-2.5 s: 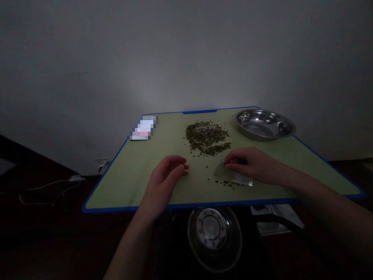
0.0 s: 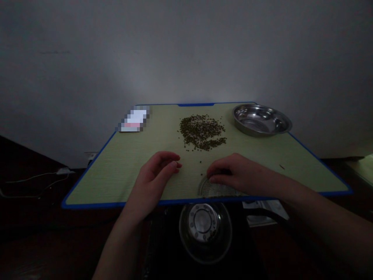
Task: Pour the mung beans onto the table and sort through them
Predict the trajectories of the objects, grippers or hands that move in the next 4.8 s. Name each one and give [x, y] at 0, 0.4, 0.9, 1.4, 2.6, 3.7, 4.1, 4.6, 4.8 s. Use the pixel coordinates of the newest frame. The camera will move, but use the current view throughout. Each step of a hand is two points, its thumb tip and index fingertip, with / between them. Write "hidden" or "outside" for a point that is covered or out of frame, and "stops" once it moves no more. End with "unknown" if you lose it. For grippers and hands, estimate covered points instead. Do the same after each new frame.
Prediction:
clear plastic protractor: [219, 187] [218, 187] [218, 188] [216, 188] [228, 172] [229, 133] [221, 133] [213, 142] [210, 148]
left hand: [177, 162]/[179, 159] [178, 162]/[179, 159] [178, 162]/[180, 159] [176, 162]/[178, 160] [185, 222]/[189, 219] [168, 211]/[173, 217] [167, 162]/[170, 167] [167, 167]/[171, 170] [167, 167]/[171, 169]
right hand: [211, 180]/[208, 182] [211, 180]/[207, 182] [210, 180]/[206, 183] [210, 182]/[205, 184] [224, 166]/[220, 168] [224, 126]/[220, 129] [217, 127]/[212, 130] [209, 137]/[205, 141] [208, 142]/[204, 146]

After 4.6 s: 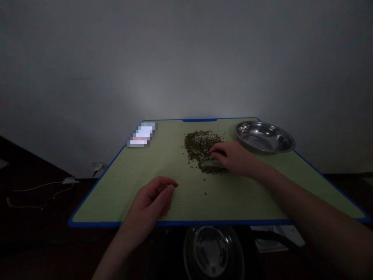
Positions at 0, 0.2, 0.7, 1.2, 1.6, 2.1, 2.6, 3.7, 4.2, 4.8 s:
clear plastic protractor: [218, 159] [215, 165] [234, 164] [234, 171] [233, 171] [227, 174] [216, 168] [206, 164] [211, 165] [211, 165]
right hand: [213, 154]/[209, 157] [213, 159]/[209, 163] [234, 158]/[230, 160] [232, 164]/[228, 167] [231, 166]/[227, 169] [224, 168]/[220, 173] [214, 164]/[210, 167] [202, 161]/[199, 164] [208, 163]/[205, 165] [207, 164]/[203, 166]

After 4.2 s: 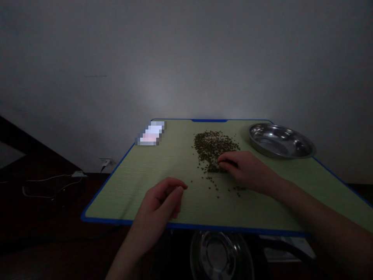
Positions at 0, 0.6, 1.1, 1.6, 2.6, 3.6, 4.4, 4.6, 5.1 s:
clear plastic protractor: [224, 166] [223, 167] [221, 166] [224, 168] [200, 173] [226, 177] [236, 189] [235, 191] [235, 203]
right hand: [221, 164]/[216, 166] [219, 165]/[215, 168] [217, 162]/[213, 165] [220, 164]/[215, 167] [197, 165]/[192, 168] [223, 170]/[218, 173] [234, 178]/[229, 183] [231, 181]/[226, 186] [230, 193]/[224, 197]

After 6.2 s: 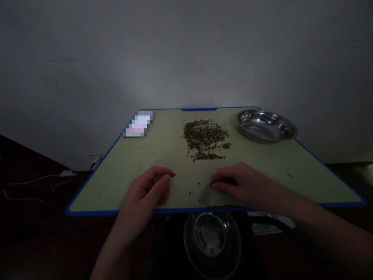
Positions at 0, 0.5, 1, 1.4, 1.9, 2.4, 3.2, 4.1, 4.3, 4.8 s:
clear plastic protractor: [221, 196] [221, 197] [222, 197] [221, 197] [244, 172] [238, 190] [230, 194] [205, 170] [204, 174] [199, 189]
right hand: [215, 187]/[210, 191] [216, 186]/[211, 190] [216, 187]/[211, 191] [215, 190]/[210, 194] [241, 165]/[237, 168] [232, 178]/[228, 184] [225, 183]/[220, 187] [205, 164]/[201, 169] [203, 166]/[198, 170] [192, 179]/[189, 183]

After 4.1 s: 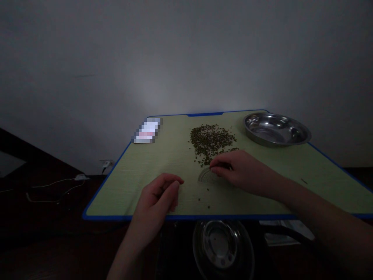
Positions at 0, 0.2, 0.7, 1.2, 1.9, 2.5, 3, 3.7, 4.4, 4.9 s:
clear plastic protractor: [214, 175] [213, 179] [209, 195] [214, 201] [217, 202] [222, 203] [232, 183] [236, 151] [216, 134] [226, 145]
right hand: [214, 170]/[210, 175] [212, 171]/[207, 175] [202, 184]/[199, 188] [205, 190]/[203, 193] [209, 190]/[206, 195] [213, 192]/[212, 197] [230, 175]/[227, 180] [238, 148]/[234, 151] [215, 131]/[211, 134] [225, 144]/[220, 146]

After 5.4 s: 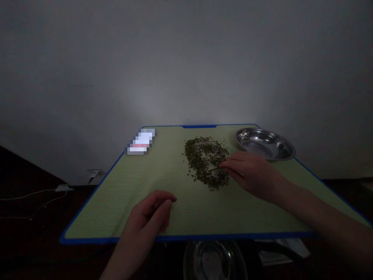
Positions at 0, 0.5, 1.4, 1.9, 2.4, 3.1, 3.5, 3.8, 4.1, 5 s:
clear plastic protractor: [223, 170] [234, 175] [231, 182] [217, 170] [221, 173] [217, 179] [218, 179] [220, 180] [217, 181] [204, 183]
right hand: [227, 168]/[220, 169] [233, 170]/[227, 173] [229, 176]/[225, 180] [213, 165]/[210, 167] [218, 170]/[215, 172] [214, 172]/[210, 175] [216, 173]/[212, 175] [218, 174]/[214, 175] [216, 175]/[213, 176] [199, 175]/[197, 178]

